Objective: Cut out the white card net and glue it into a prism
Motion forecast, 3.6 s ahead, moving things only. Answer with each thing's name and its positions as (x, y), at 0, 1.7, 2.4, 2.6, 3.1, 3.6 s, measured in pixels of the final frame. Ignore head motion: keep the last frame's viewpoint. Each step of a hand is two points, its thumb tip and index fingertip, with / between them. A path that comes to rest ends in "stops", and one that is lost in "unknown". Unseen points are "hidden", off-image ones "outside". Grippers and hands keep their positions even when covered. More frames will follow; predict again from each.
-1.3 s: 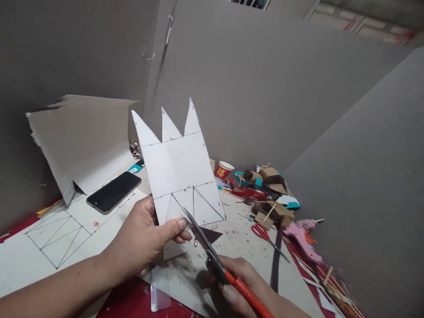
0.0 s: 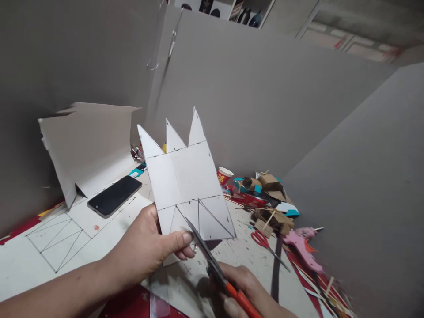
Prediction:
white card net with pointed flaps: (185, 179) (193, 184) (195, 189) (196, 190) (197, 192) (199, 192)
large scissors with orange and green handles: (215, 268) (216, 268) (218, 271) stops
left hand: (194, 236)/(191, 235) (191, 222)/(197, 208) (197, 226)/(206, 214) (197, 227)/(206, 213) (198, 233)/(205, 220) (193, 224)/(198, 211)
right hand: (222, 303)/(215, 298) (225, 301)/(218, 306) (224, 305)/(222, 304) (224, 305)/(226, 304) stops

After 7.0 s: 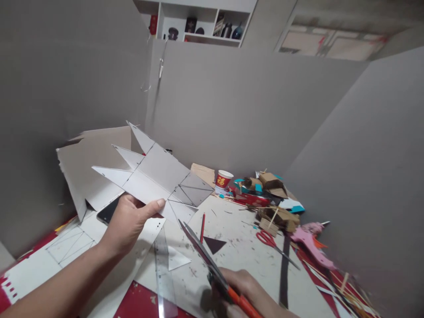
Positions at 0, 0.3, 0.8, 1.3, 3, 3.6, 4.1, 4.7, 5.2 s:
white card net with pointed flaps: (156, 179) (164, 183) (174, 189) (170, 189) (208, 229) (213, 252) (199, 229) (195, 218) (196, 203)
large scissors with orange and green handles: (215, 272) (215, 269) (214, 269) (213, 267) hidden (249, 225) (247, 210) (257, 229) (272, 222)
left hand: (168, 201)/(164, 212) (171, 206)/(167, 210) (177, 212)/(182, 205) (174, 208)/(178, 202) (205, 255)/(214, 247) (208, 264)/(212, 270) (195, 241)/(198, 246) (201, 243)/(201, 248) (207, 257)/(207, 260)
right hand: (228, 315)/(224, 313) (222, 296)/(229, 305) (220, 292)/(228, 301) (217, 295)/(220, 301) unknown

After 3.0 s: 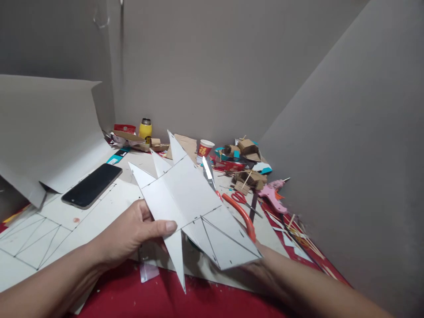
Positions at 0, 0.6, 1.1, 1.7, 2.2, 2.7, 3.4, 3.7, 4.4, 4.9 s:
white card net with pointed flaps: (184, 199) (189, 220) (176, 199) (170, 189) (169, 173) (159, 170) (108, 150) (78, 136) (84, 141) (92, 145)
large scissors with orange and green handles: hidden (226, 188) (224, 174) (233, 191) (250, 182) (248, 177) (233, 189) (199, 228) (179, 233) (175, 228)
left hand: (180, 226)/(190, 215) (184, 232)/(188, 236) (170, 213)/(173, 217) (176, 214)/(177, 218) (181, 227)/(181, 230) (179, 234)/(185, 222) (150, 202)/(150, 198) (131, 187)/(127, 192) (138, 189)/(138, 189) (142, 191)/(144, 197)

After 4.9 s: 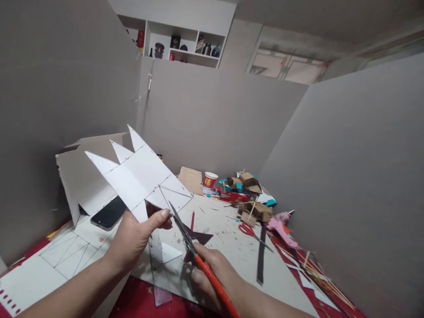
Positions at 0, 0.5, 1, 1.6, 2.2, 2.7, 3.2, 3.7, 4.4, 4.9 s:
white card net with pointed flaps: (139, 177) (141, 179) (141, 181) (141, 181) (142, 182) (142, 182) (142, 183) (142, 184) (146, 187) (149, 190)
large scissors with orange and green handles: (189, 246) (191, 247) (192, 246) (191, 248) (191, 247) (193, 249) (192, 254) stops
left hand: (168, 209)/(168, 214) (169, 210)/(167, 214) (169, 210)/(168, 216) (170, 211)/(169, 219) (169, 211)/(168, 219) (169, 210)/(167, 215) (158, 200)/(162, 199) (159, 199)/(161, 198) (163, 205)/(165, 202) (167, 207)/(167, 213)
right hand: (188, 277)/(189, 270) (189, 269)/(189, 271) (189, 270)/(190, 271) (192, 270)/(189, 272) (191, 267)/(191, 272) (192, 269)/(196, 276) (191, 274)/(194, 279) (191, 271)/(199, 281) stops

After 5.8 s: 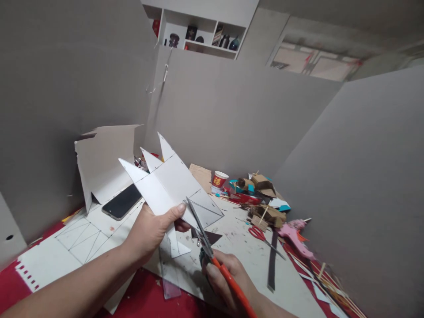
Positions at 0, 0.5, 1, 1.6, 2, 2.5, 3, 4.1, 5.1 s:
white card net with pointed flaps: (168, 187) (171, 186) (173, 190) (172, 186) (173, 187) (171, 186) (150, 165) (195, 182) (192, 168)
large scissors with orange and green handles: (208, 250) (208, 250) (210, 252) (207, 250) (208, 250) (205, 247) (250, 225) hidden (244, 191)
left hand: (186, 204)/(185, 208) (187, 205)/(183, 205) (185, 209)/(184, 208) (187, 207)/(187, 215) (187, 209)/(187, 218) (184, 207)/(183, 216) (162, 183)/(162, 186) (185, 223)/(198, 221) (203, 225)/(207, 214)
right hand: (205, 265)/(213, 278) (205, 266)/(210, 281) (204, 265)/(209, 283) (205, 268)/(211, 276) (204, 267)/(214, 277) (203, 266)/(210, 271) (224, 236)/(223, 239) unknown

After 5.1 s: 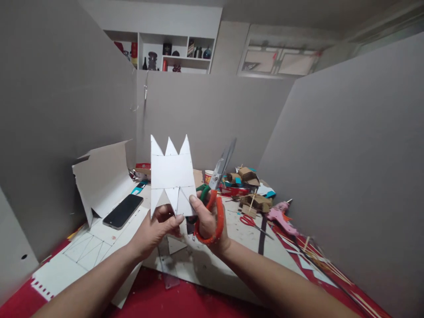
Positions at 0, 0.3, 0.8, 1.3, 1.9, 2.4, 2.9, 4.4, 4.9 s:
white card net with pointed flaps: (172, 174) (165, 180) (143, 170) (148, 171) (153, 173) (155, 174) (155, 175) (160, 180) (162, 181)
large scissors with orange and green handles: (214, 185) (205, 190) (211, 229) (204, 239) (204, 240) (204, 241) stops
left hand: (185, 218)/(189, 209) (182, 214)/(184, 206) (164, 199)/(161, 194) (169, 204)/(165, 198) (172, 206)/(170, 200) (173, 208)/(172, 200) (174, 209)/(171, 200) (178, 214)/(177, 209) (181, 216)/(178, 211)
right hand: (193, 195)/(194, 200) (185, 201)/(187, 207) (208, 245)/(210, 247) (208, 260)/(210, 260) (207, 260)/(208, 262) (207, 259)/(208, 264) (208, 260)/(210, 266) (206, 260)/(218, 270) (205, 258)/(216, 269)

